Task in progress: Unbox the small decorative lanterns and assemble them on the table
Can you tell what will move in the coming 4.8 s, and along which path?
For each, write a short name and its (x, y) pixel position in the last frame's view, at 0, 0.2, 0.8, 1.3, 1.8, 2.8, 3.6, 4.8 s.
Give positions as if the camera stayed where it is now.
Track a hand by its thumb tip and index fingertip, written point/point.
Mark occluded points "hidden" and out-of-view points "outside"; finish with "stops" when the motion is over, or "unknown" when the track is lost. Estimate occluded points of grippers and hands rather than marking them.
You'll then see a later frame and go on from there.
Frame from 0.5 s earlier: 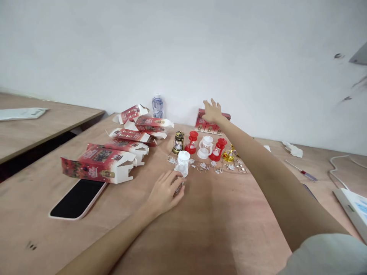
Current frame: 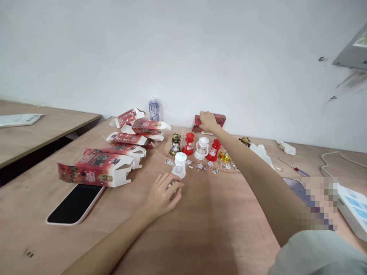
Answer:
red Christmas lantern box: (198, 123) (201, 120) (198, 193) (188, 186) (188, 189) (187, 186) (196, 181) (176, 157)
left hand: (178, 188)/(183, 188) (176, 187)/(182, 184) (189, 193)/(183, 173) (179, 179)/(171, 164) (181, 179)/(174, 166) (178, 179)/(172, 165) (185, 199)/(181, 173) (168, 172)/(166, 159)
right hand: (200, 127)/(199, 116) (201, 122)/(203, 107) (220, 183)/(211, 176) (208, 194)/(207, 176) (204, 202)/(208, 174) (205, 190)/(203, 192) unknown

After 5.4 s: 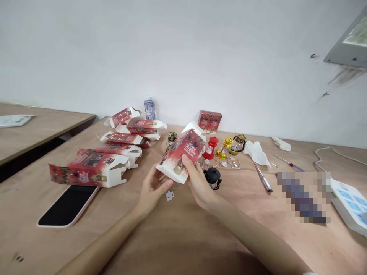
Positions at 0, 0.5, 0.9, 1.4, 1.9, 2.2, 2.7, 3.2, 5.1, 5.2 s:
red Christmas lantern box: (183, 154) (185, 153) (186, 153) (185, 159) (186, 157) (189, 151) (189, 151) (186, 151) (199, 149) (196, 152)
left hand: (173, 178)/(170, 165) (168, 173)/(162, 163) (168, 177)/(158, 161) (169, 178)/(156, 165) (170, 181)/(162, 181) (166, 182)/(168, 180) (175, 188)/(174, 183) (179, 192)/(184, 177) unknown
right hand: (183, 156)/(177, 157) (182, 157)/(177, 157) (181, 157)/(179, 156) (179, 161)/(175, 159) (175, 165)/(181, 152) (183, 156)/(182, 151) (182, 161)/(188, 152) (186, 157)/(190, 154) (204, 147)/(205, 139) (200, 150)/(201, 145)

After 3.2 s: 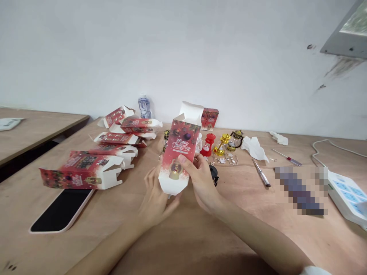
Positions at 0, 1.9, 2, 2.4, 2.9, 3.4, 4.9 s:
white lantern: (175, 166) (175, 166) (175, 166) (175, 166) (175, 166) (175, 161) (165, 161)
red Christmas lantern box: (181, 150) (194, 147) (190, 151) (165, 167) (106, 141) (110, 142) (110, 142)
black lantern: (213, 176) (213, 176) (213, 176) (213, 176) (207, 178) (204, 179) (188, 178)
right hand: (180, 156)/(185, 152) (199, 145)/(201, 136) (194, 148)/(195, 143) (185, 158)/(184, 150) (200, 183)/(210, 155) (196, 190)/(200, 172) (210, 176)/(206, 166)

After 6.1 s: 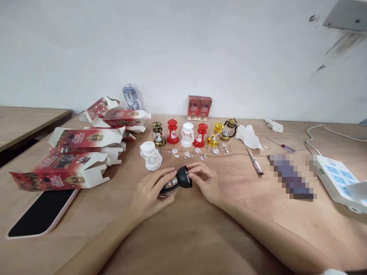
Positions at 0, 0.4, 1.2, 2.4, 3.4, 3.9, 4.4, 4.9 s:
black lantern: (174, 182) (172, 183) (166, 183) (171, 185) (159, 172) (158, 172) (158, 173) hidden
left hand: (170, 188)/(177, 174) (168, 189)/(173, 174) (162, 188)/(166, 173) (170, 191)/(174, 183) (162, 179)/(158, 167) (162, 178)/(157, 164) (162, 180)/(160, 165) unknown
right hand: (189, 174)/(188, 177) (192, 172)/(192, 174) (189, 176)/(185, 177) (187, 187)/(182, 189) (185, 177)/(183, 179) (193, 188)/(188, 192) unknown

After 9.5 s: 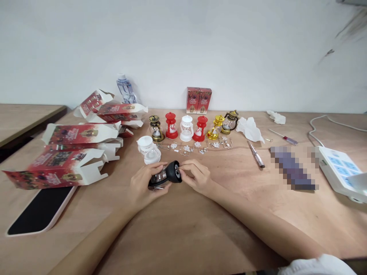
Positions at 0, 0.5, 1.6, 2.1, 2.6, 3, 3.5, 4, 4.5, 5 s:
black lantern: (165, 176) (165, 176) (165, 177) (166, 176) (165, 176) (164, 174) (165, 174) (165, 175) (163, 175) (157, 173)
left hand: (169, 181)/(165, 169) (168, 181)/(165, 168) (168, 183)/(166, 170) (170, 183)/(165, 170) (169, 182)/(165, 169) (169, 180)/(163, 166) (169, 180)/(164, 167) (161, 177)/(169, 178) (161, 178)/(166, 177) (162, 180)/(153, 164)
right hand: (182, 171)/(178, 172) (181, 171)/(177, 172) (180, 173)/(179, 173) (181, 171)/(179, 172) (180, 171)/(177, 171) (180, 171)/(177, 172) (186, 163)/(186, 164) (178, 166)/(181, 171) (174, 167)/(181, 175) (185, 157)/(186, 164)

